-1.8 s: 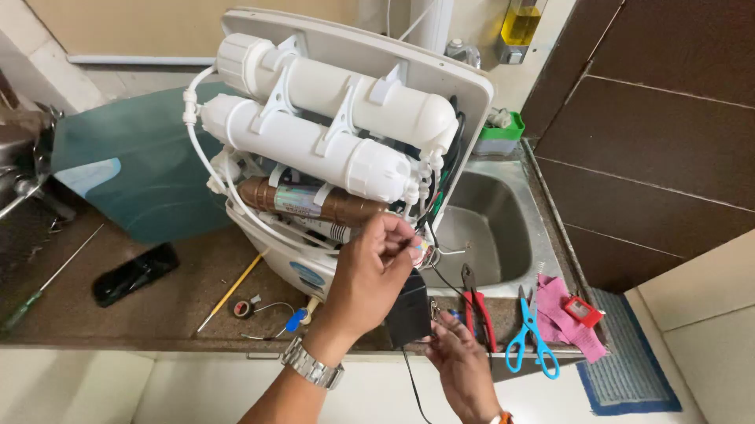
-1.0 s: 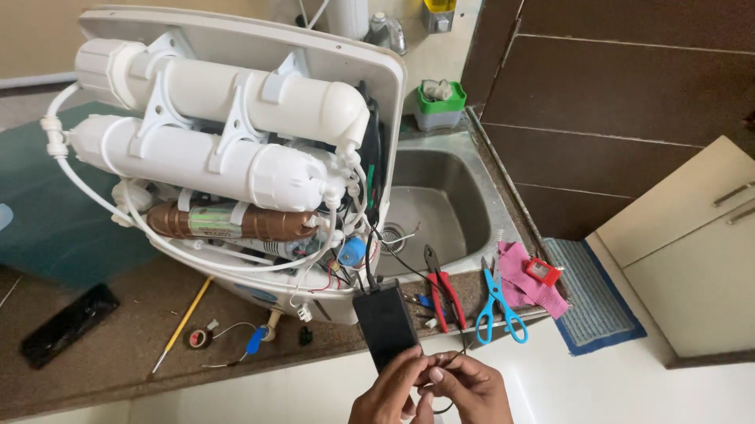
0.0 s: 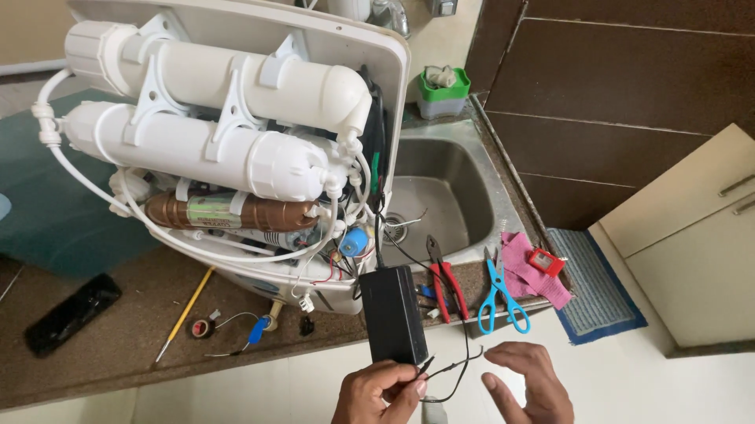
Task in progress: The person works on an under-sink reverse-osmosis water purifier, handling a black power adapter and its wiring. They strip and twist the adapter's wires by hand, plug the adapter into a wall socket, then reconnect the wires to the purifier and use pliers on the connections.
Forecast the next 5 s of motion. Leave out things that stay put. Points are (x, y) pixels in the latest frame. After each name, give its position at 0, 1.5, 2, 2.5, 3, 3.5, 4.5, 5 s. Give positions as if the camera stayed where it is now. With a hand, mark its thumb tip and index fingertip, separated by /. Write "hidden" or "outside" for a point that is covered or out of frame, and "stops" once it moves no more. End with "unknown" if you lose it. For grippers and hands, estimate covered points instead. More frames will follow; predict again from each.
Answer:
black power adapter with cord: (393, 316) (394, 310) (395, 309) (398, 309) (406, 309) (402, 312) (411, 313) (409, 313)
light blue scissors: (499, 290) (531, 368) (507, 377) (486, 385) (467, 392) (463, 402) (472, 388) (470, 391)
left hand: (419, 382)/(420, 378) (412, 375)/(410, 369) (420, 370)/(418, 361) (431, 379)/(432, 375) (440, 385)/(441, 374) (438, 380)/(438, 382) (443, 385)/(444, 379) (442, 382)/(443, 377)
right hand: (488, 372)/(495, 355) (546, 406)/(533, 403) unknown

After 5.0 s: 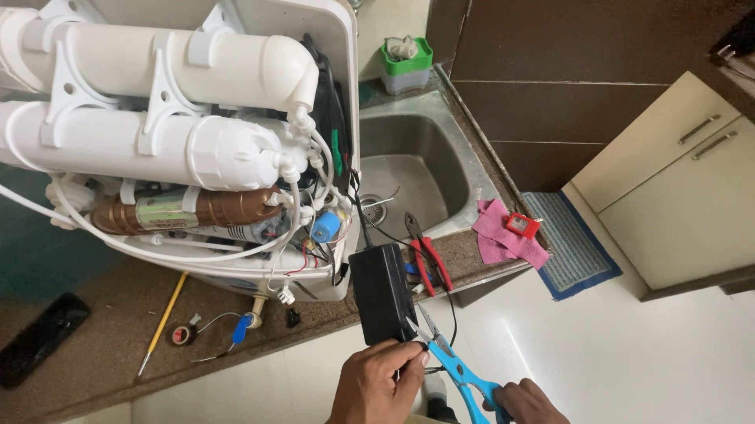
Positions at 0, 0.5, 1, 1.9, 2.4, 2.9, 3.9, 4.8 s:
black power adapter with cord: (382, 294) (368, 295) (356, 307) (359, 311) (359, 313) (359, 310) (361, 314) (369, 317)
light blue scissors: (452, 363) (509, 260) (482, 245) (476, 263) stops
wire stripper with dark blue handles: (410, 270) (410, 270) (410, 270) (417, 292) (420, 305) (423, 327) (429, 385) (430, 386)
left hand: (420, 359)/(421, 353) (387, 360)/(387, 345) (366, 373)/(365, 361) (366, 379)/(366, 369) (366, 379)/(367, 371) (379, 377)/(379, 367) (393, 382)/(392, 378) (400, 389)/(399, 378)
right hand: (488, 414)/(492, 398) (507, 301)/(531, 300) (487, 271)/(502, 267) (396, 304)/(403, 273) (414, 288)/(411, 277) unknown

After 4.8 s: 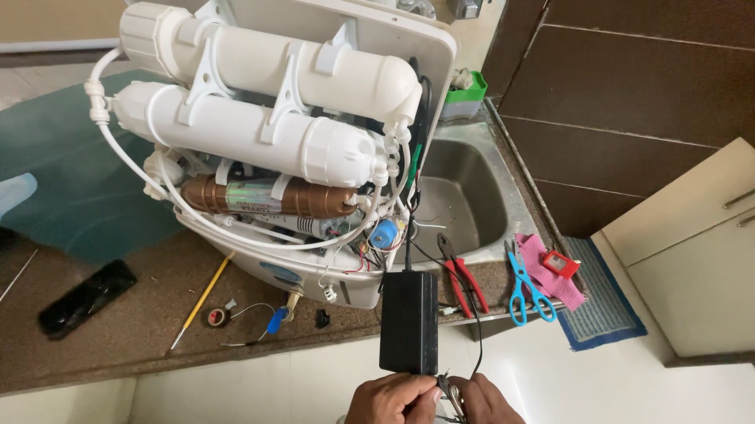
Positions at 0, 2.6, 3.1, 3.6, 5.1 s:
wire stripper with dark blue handles: (454, 400) hidden hidden (478, 393) (460, 386)
left hand: (433, 394)/(432, 385) (427, 366)/(425, 371) (412, 369)/(415, 365) (399, 370)/(410, 367) (402, 371)/(410, 367)

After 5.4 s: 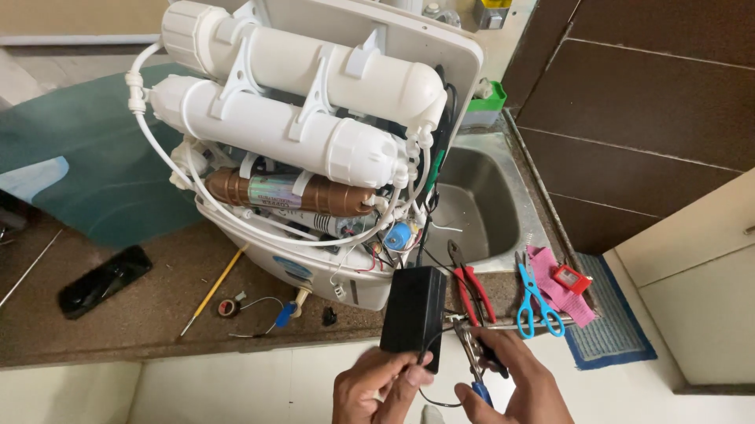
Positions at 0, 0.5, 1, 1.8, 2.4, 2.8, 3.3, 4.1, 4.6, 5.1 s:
black power adapter with cord: (414, 316) (424, 287) (413, 261) (418, 241) (417, 241) (415, 244) (419, 246) (428, 270) (443, 266) (505, 311)
wire stripper with dark blue handles: (475, 359) (455, 284) (467, 200) (459, 163) (463, 178) (470, 180) (466, 171) (517, 277) (542, 295) (542, 295)
left hand: (416, 368)/(421, 355) (385, 271)/(409, 271) (416, 170)/(431, 175) (415, 127)/(425, 124) (419, 137)/(431, 133) (432, 145)/(436, 148) (429, 139)/(432, 152) (371, 228)/(423, 201) (471, 297)/(473, 257) outside
right hand: (460, 386)/(477, 330) (445, 314)/(460, 261) (459, 244)/(471, 179) (447, 207)/(459, 140) (450, 222)/(463, 157) (458, 229)/(457, 176) (453, 221)/(453, 181) (500, 291)/(530, 274) (517, 298)/(529, 277) (591, 389)/(579, 350)

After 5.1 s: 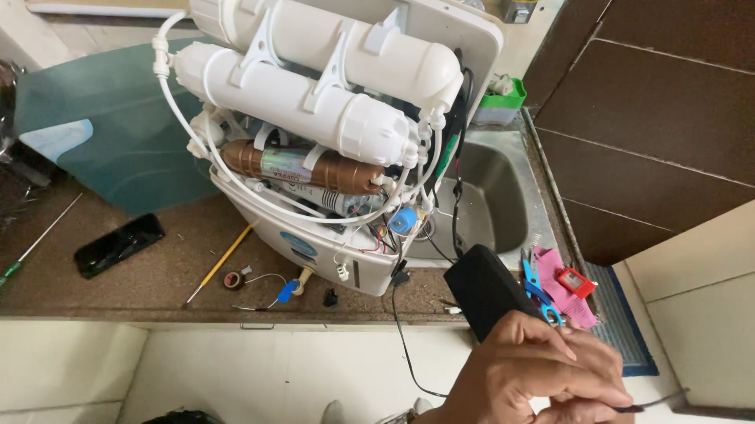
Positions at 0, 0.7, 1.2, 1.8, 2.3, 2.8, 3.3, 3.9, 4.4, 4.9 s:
black power adapter with cord: (490, 294) (510, 308) (544, 308) (537, 310) (543, 314) (521, 308) (494, 308) (501, 308) (439, 280) (429, 283)
left hand: (600, 411)/(606, 405) (532, 370)/(526, 364) (320, 268)/(324, 259) (350, 251)/(371, 226) (371, 246)/(373, 227) (363, 267)/(363, 252) (376, 259)/(378, 251) (374, 301)/(403, 256) (453, 354)/(448, 323) (438, 356)/(438, 338)
right hand: (569, 378)/(563, 340) (597, 374)/(598, 369) (640, 358)/(646, 355) (621, 354)/(622, 364) (625, 358)/(617, 363) (576, 363)/(585, 372) (541, 368)/(554, 365) (545, 367)/(556, 370) (469, 342)/(471, 335) (455, 357)/(458, 350)

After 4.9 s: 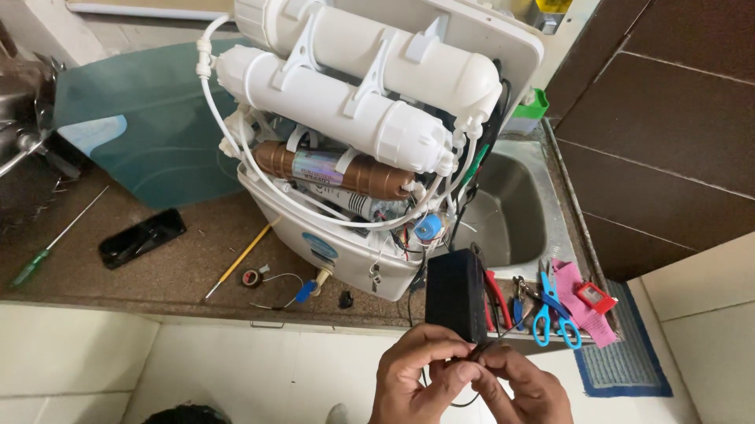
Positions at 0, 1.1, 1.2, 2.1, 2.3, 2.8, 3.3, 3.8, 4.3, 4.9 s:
black power adapter with cord: (455, 296) (434, 295) (433, 296) (443, 285) (448, 285) (461, 273) (465, 277) (448, 274) (459, 275) (460, 269)
light blue scissors: (551, 303) (551, 303) (551, 303) (584, 308) (622, 305) (524, 327) (507, 311) (548, 324) (515, 357) (505, 339)
left hand: (468, 371)/(467, 352) (431, 348)/(428, 343) (426, 345)/(424, 340) (434, 322)/(438, 307) (435, 316)/(442, 299) (456, 300)/(466, 282) (474, 316)/(482, 300) (446, 301)/(452, 285) (467, 310)/(474, 300) (459, 300)/(467, 288)
right hand: (478, 372)/(480, 365) (466, 415)/(466, 388) (521, 342)/(530, 329) (583, 328)/(611, 340) (632, 343)/(647, 354) (550, 378)/(566, 361) (533, 377)/(539, 335) (582, 372)/(568, 359) (526, 397)/(528, 400) (514, 365)/(503, 375)

